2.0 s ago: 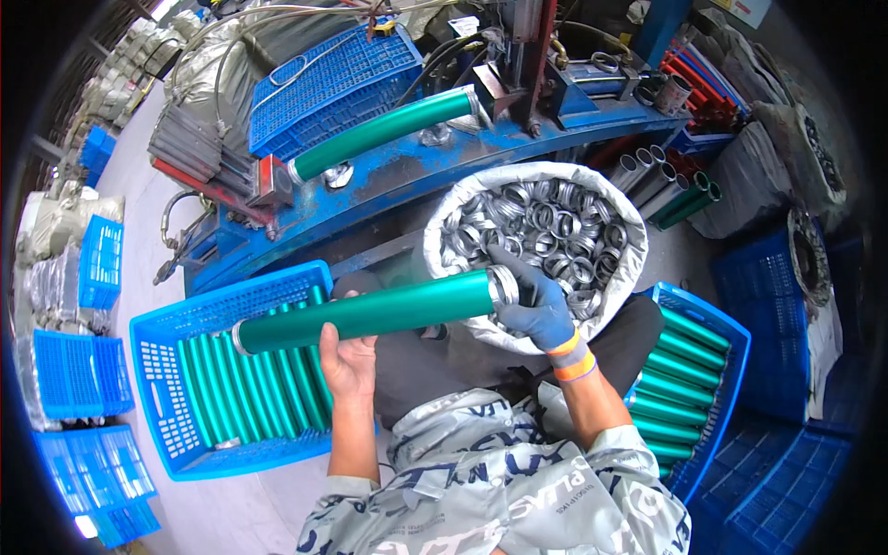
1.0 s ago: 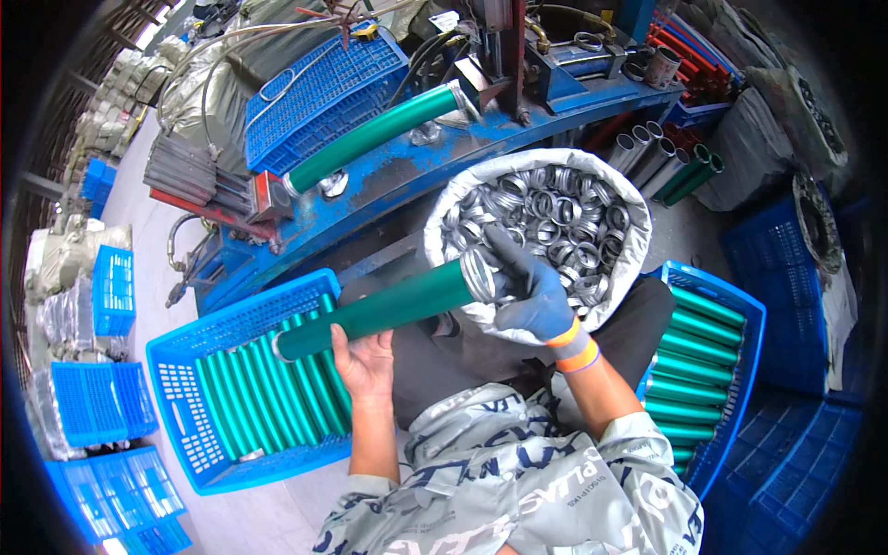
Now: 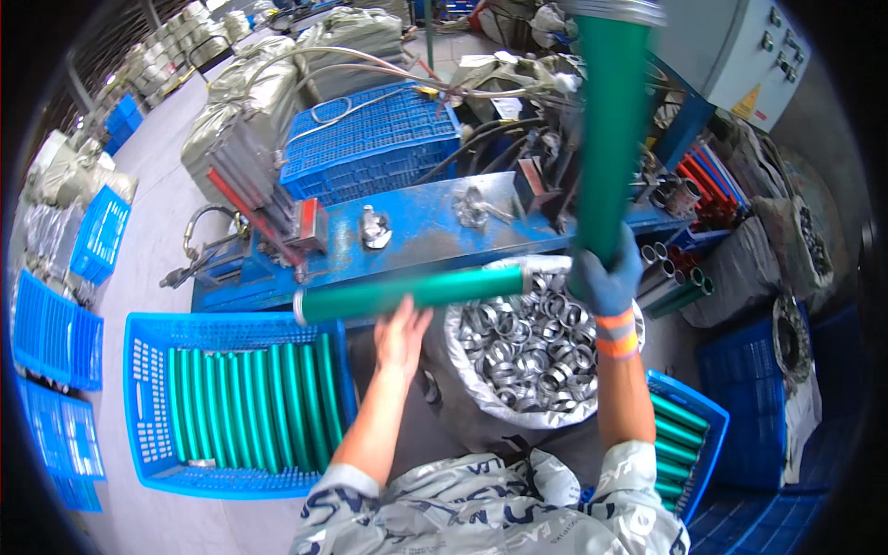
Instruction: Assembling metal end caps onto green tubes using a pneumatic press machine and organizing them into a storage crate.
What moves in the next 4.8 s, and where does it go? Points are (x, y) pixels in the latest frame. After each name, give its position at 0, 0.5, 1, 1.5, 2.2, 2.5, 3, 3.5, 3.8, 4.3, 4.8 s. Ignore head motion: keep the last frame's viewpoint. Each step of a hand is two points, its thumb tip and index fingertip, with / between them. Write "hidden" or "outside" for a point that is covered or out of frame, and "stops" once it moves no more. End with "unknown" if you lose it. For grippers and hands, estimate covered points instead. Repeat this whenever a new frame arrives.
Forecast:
green tube: (613, 132) (719, 344) (700, 352) (661, 536) outside (633, 534) hidden hidden hidden hidden hidden
green tube: (413, 291) (423, 203) stops
green tube: hidden hidden hidden hidden hidden (337, 410) (334, 381) (316, 369) (418, 362) (444, 401) (450, 401)
metal end cap: (530, 279) (516, 193) stops
metal end cap: hidden hidden hidden hidden hidden hidden hidden (530, 361) (550, 368) (539, 375) (527, 371)
left hand: (405, 298)/(403, 286) (423, 196)/(422, 205) (423, 218)/(421, 226) (382, 298)/(379, 292) (360, 304)/(354, 299) (327, 378)/(310, 375) (347, 405)/(321, 402) (333, 405)/(306, 391) (390, 403)/(378, 367) (411, 421)/(425, 383) (425, 424)/(430, 388)
right hand: (578, 254)/(592, 213) (649, 416)/(651, 377) (654, 408)/(653, 392) (632, 531)/(637, 530) (621, 534)/(620, 546) (657, 512)/(668, 520) (509, 363)/(525, 319) (517, 364)/(529, 354) (558, 371)/(540, 359) (542, 398)/(539, 354) (537, 390)/(531, 343)

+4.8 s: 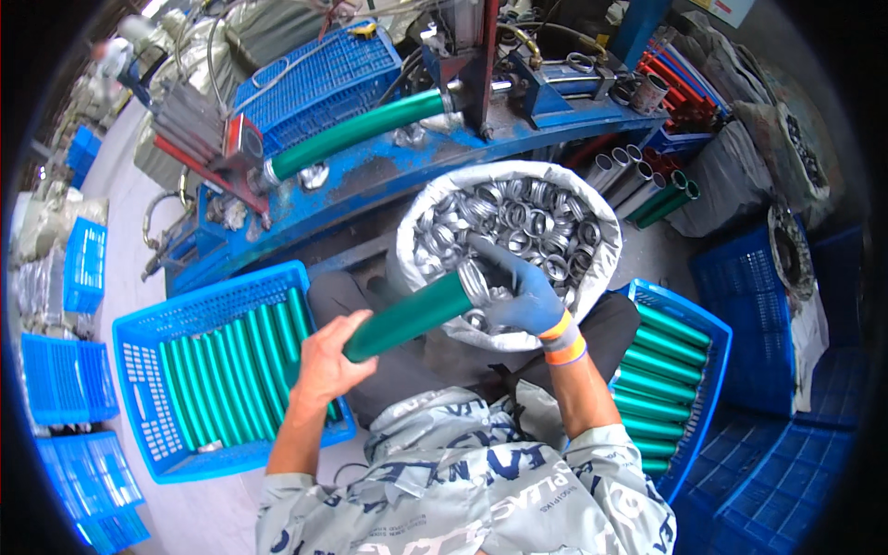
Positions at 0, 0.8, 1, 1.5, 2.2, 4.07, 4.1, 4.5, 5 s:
green tube: (355, 129) (355, 129) (355, 129) (355, 129) (355, 129) (700, 207) (699, 211) (687, 214) (741, 352)
green tube: (388, 325) (308, 323) (323, 328) (359, 318) (352, 326) (355, 134) (356, 132) (359, 128) (365, 130)
metal end cap: (473, 283) (167, 332) (199, 353) (249, 345) (220, 356) (253, 164) (255, 163) (256, 161) hidden
metal end cap: hidden hidden (473, 289) (506, 289) (478, 298) (443, 96) (445, 95) (451, 95) hidden
left hand: (373, 355)/(370, 315) (275, 327)/(292, 305) (286, 335)/(302, 317) (315, 327)/(336, 311) (319, 334)/(330, 315) (348, 128)/(356, 137) (348, 127)/(357, 136) (352, 124)/(363, 137) (355, 125)/(366, 134)
right hand: (487, 304)/(475, 250) (470, 306)/(476, 295) (477, 307)/(484, 298) (526, 304)/(502, 286) (483, 319)/(482, 269) (616, 296)/(624, 242) (618, 297)/(624, 245) (620, 307)/(620, 257) (696, 368)/(696, 358)

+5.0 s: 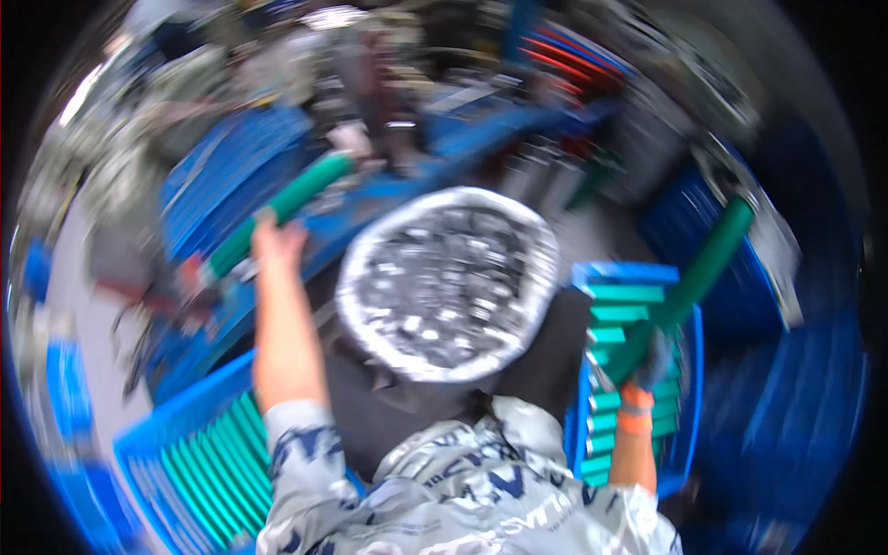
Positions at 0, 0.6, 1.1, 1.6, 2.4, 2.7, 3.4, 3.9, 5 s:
green tube: (687, 294) (633, 319) (632, 295) stops
green tube: hidden hidden hidden (279, 431) (252, 440) (327, 367) (346, 392) (295, 381) (305, 403)
metal end cap: hidden hidden hidden hidden (440, 302) (421, 318) (415, 325) (279, 311) (209, 464)
metal end cap: hidden hidden hidden hidden hidden hidden hidden (420, 316) (400, 339)
left hand: (255, 214)/(269, 218) (302, 288)/(300, 282) (263, 351)/(256, 346) (305, 450)/(285, 457) (288, 440)/(266, 442) (309, 420)/(283, 388) (332, 430)/(318, 392) (332, 433)/(305, 400) (281, 421)/(284, 398)
right hand: (648, 325)/(646, 314) (630, 312)/(612, 329) (633, 293)/(646, 302) (447, 317)/(452, 265) (438, 308)/(427, 306) (433, 329)/(414, 303) (426, 359)/(407, 302) (426, 333)/(423, 327) (411, 366)/(392, 315)

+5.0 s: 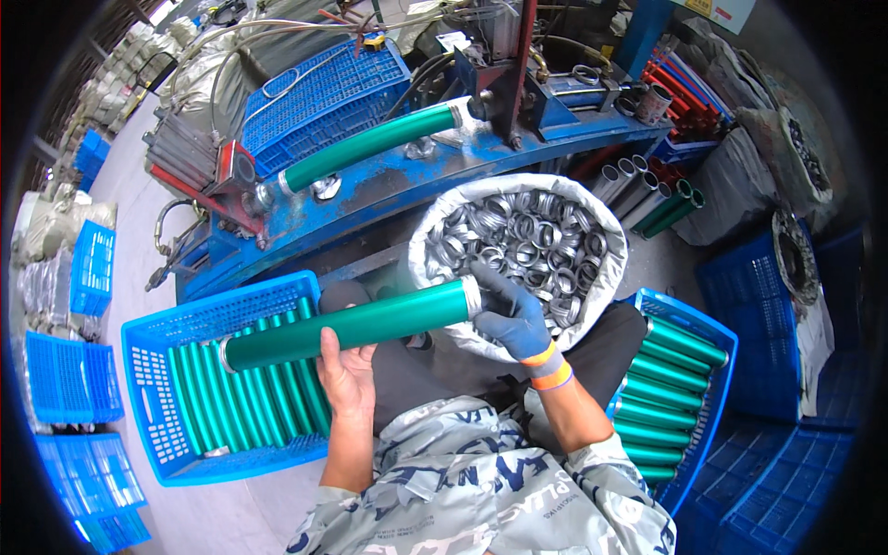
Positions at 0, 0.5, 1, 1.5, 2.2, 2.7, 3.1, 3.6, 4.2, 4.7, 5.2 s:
green tube: (370, 142) (370, 142) (366, 137) (625, 81) (710, 294) (671, 398) (689, 372) (683, 362) stops
green tube: (354, 325) (334, 314) (330, 295) (363, 142) stops
green tube: hidden hidden hidden hidden hidden hidden hidden (308, 369) (278, 375) (217, 331) (411, 280)
metal end cap: (284, 182) (284, 182) (279, 171) (428, 142) (776, 191) (729, 401) hidden hidden hidden hidden hidden
metal end cap: (457, 115) (457, 115) (455, 101) (536, 219) (617, 387) (619, 393) hidden hidden hidden hidden hidden
metal end cap: (228, 354) (240, 357) (234, 342) (265, 189) (281, 183) stops
metal end cap: (472, 296) (420, 273) (420, 247) (465, 110) (455, 113) stops
left hand: (324, 332)/(335, 313) (302, 322)/(323, 306) (298, 308)/(321, 295) (353, 143)/(360, 147) (350, 172)/(357, 178) (289, 298)/(290, 298) (298, 343)/(292, 349) (328, 397)/(303, 398) (319, 398)/(302, 390) (277, 341)/(252, 331) (380, 334)/(361, 293)
right hand: (478, 323)/(476, 268) (446, 244)/(435, 211) (416, 124)/(402, 102) (581, 215)/(604, 147) (669, 347)/(683, 329) (667, 387)/(653, 400) (681, 358)/(679, 374) (578, 276)/(588, 253) (498, 203)/(520, 188) (507, 249)/(508, 222) (524, 281)/(508, 278)

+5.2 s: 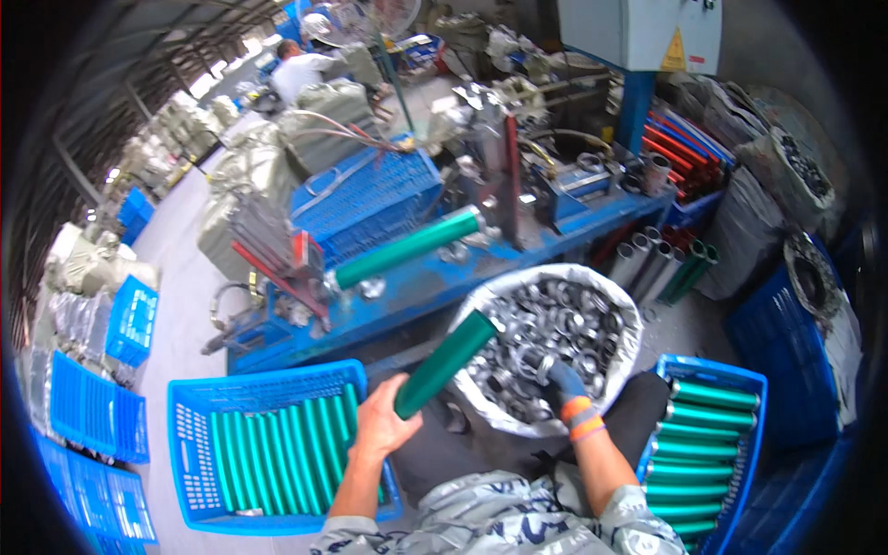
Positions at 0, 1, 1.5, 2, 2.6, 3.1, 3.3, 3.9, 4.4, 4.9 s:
green tube: (441, 366) (416, 403) (424, 391) (386, 390) (395, 390) (397, 391) (400, 391) (401, 389) (394, 381) (370, 370)
metal end cap: (536, 362) (508, 372) (502, 351) (276, 402) (278, 405) (282, 407) (290, 407) (293, 410) (299, 410) (286, 408)
metal end cap: hidden (539, 397) (541, 378) (501, 356) (502, 362) (503, 366) (500, 362) (498, 360) (480, 345) (443, 329)
left hand: (416, 412)/(399, 378) (391, 428)/(398, 389) (406, 417)/(404, 379) (351, 395)/(363, 377) (365, 397)/(372, 381) (374, 399)/(379, 380) (373, 399)/(380, 381) (374, 399)/(382, 381) (367, 389)/(379, 374) (340, 386)/(353, 374)
right hand: (541, 360)/(527, 360) (516, 395)/(510, 338) (513, 370)/(504, 339) (523, 362)/(498, 357) (504, 379)/(500, 338) (505, 364)/(497, 345) (497, 368)/(500, 331) (486, 373)/(499, 324) (467, 352)/(478, 312) (445, 356)/(440, 307)

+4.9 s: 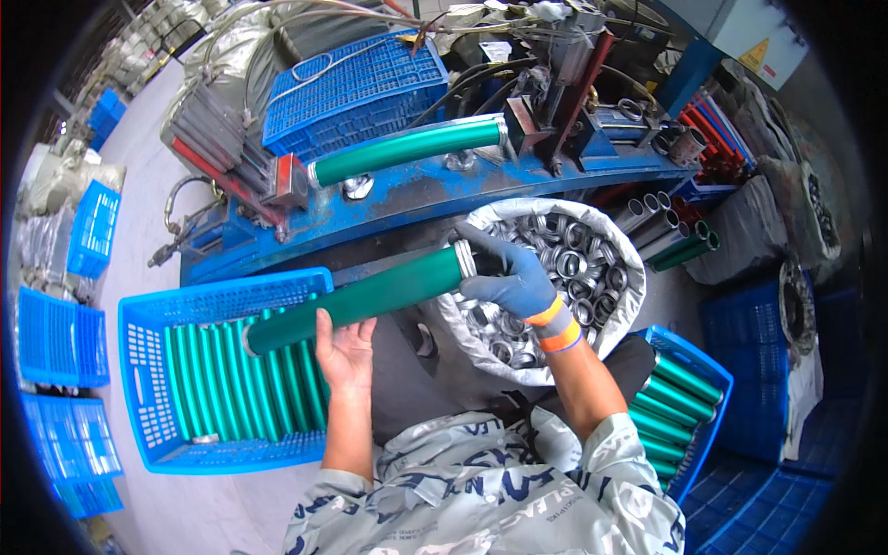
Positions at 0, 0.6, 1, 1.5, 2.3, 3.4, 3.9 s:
green tube: (407, 146) (407, 146) (407, 146) (407, 146) (407, 146) (752, 267) (663, 262)
green tube: (361, 298) (355, 299) (372, 304) (390, 311) (316, 296) (410, 142) (400, 140)
metal end cap: (314, 175) (314, 175) (314, 175) (314, 175) (314, 175) (825, 171) (715, 135)
metal end cap: (502, 130) (502, 130) (502, 130) (502, 130) (502, 130) (619, 370) (581, 386)
metal end cap: (250, 340) (248, 334) (267, 342) (274, 343) (227, 343) (308, 171) (297, 176)
metal end cap: (465, 259) (457, 266) (458, 274) (489, 282) (390, 256) (508, 127) (503, 123)
left hand: (318, 314)/(336, 298) (321, 312)/(334, 293) (309, 323)/(326, 303) (323, 320)/(338, 303) (273, 323)/(295, 303) (399, 137)/(404, 145) (381, 156)/(384, 163)
right hand: (464, 295)/(462, 231) (459, 294)/(459, 236) (610, 268)/(524, 220) (625, 278)/(544, 237) (415, 201)/(419, 126) (680, 342)/(677, 301) (632, 342)/(623, 309)

